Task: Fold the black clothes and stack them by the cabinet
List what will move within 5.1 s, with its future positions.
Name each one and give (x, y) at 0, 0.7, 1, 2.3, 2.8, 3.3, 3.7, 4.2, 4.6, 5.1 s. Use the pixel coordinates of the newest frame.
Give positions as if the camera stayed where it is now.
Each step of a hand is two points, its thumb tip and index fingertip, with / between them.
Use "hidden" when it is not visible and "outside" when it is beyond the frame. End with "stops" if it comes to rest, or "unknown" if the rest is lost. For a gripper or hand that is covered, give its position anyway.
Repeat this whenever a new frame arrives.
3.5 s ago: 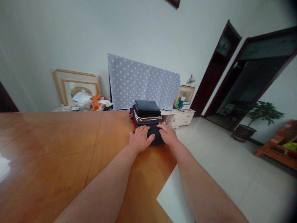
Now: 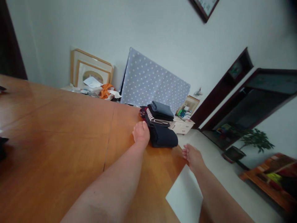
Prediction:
left hand: (144, 122)/(145, 126) (144, 122)/(144, 125) (163, 123)/(160, 124) unknown
right hand: (187, 145)/(185, 148) (191, 163)/(190, 171) (192, 164)/(189, 169) (194, 166)/(189, 167) (193, 166)/(188, 168) (194, 166)/(189, 168) (193, 166)/(188, 168) (192, 165)/(188, 170) (188, 165)/(186, 172) (182, 166)/(181, 171)

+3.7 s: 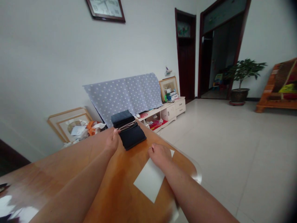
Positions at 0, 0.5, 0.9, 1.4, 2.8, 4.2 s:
left hand: (116, 131)/(121, 132) (117, 134)/(122, 136) (67, 169)/(79, 168) (16, 209)/(35, 202) outside/(15, 211) outside/(8, 215)
right hand: (152, 148)/(153, 151) (152, 148)/(153, 152) (151, 149)/(154, 154) (151, 152)/(156, 155) (148, 153)/(154, 154) (148, 152)/(155, 154)

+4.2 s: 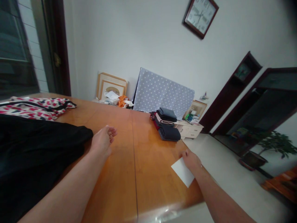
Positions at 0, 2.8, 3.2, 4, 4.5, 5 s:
folded dark navy-black garment: (170, 133) hidden (135, 150) (145, 147) stops
left hand: (110, 128)/(114, 130) (110, 128)/(114, 131) (111, 129)/(113, 132) (116, 131)/(117, 134) (123, 133)/(122, 138) (130, 139)/(128, 142)

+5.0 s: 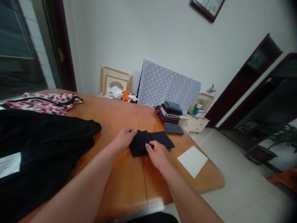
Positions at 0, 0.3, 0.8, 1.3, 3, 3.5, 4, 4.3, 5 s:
folded dark navy-black garment: (151, 141) (150, 141) (150, 140) (151, 141) (152, 140) (153, 139) (160, 137) (161, 139) (163, 139)
left hand: (137, 131)/(135, 135) (137, 134)/(137, 136) (138, 136)/(139, 138) (138, 137)/(139, 137) (141, 138)/(132, 128) (142, 136)/(133, 128) (145, 132)/(134, 127) stops
right hand: (148, 144)/(149, 145) (149, 147)/(149, 149) (151, 143)/(154, 142) (152, 146)/(153, 148) (140, 154)/(147, 144) (142, 153)/(148, 145) (163, 140)/(162, 141) (166, 140)/(165, 142) (171, 145)/(172, 146)

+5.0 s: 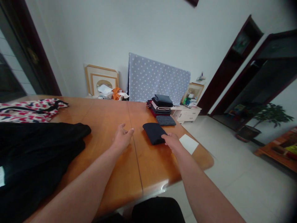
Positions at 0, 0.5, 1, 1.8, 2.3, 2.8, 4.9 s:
folded dark navy-black garment: (155, 133) (155, 133) (152, 132) (137, 136) (141, 144) (139, 146) (180, 111)
left hand: (134, 130)/(125, 125) (141, 135)/(139, 136) (142, 134)/(140, 137) (135, 129)/(139, 127) (144, 138)/(146, 132) (143, 137)/(144, 134) (164, 115)/(162, 114)
right hand: (163, 136)/(164, 137) (161, 137)/(164, 137) (159, 133)/(161, 133) (157, 136)/(155, 132) (160, 144)/(158, 138) (158, 144)/(155, 138) (175, 114)/(173, 113)

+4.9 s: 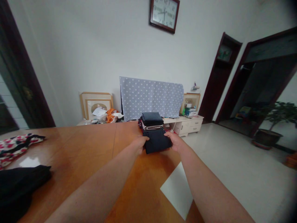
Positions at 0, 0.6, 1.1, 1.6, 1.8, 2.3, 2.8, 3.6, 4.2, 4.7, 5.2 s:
folded dark navy-black garment: (157, 140) (161, 137) (168, 137) (165, 139) stops
left hand: (151, 138)/(149, 137) (153, 135)/(152, 135) (161, 135)/(161, 131) unknown
right hand: (164, 135)/(162, 135) (166, 134)/(167, 135) (167, 134)/(168, 136) (164, 135)/(162, 132) (163, 136)/(162, 133) (164, 136)/(162, 134) (165, 135)/(163, 132) (175, 133)/(172, 132) (176, 134)/(173, 134) (166, 135)/(165, 133) (167, 136)/(165, 133)

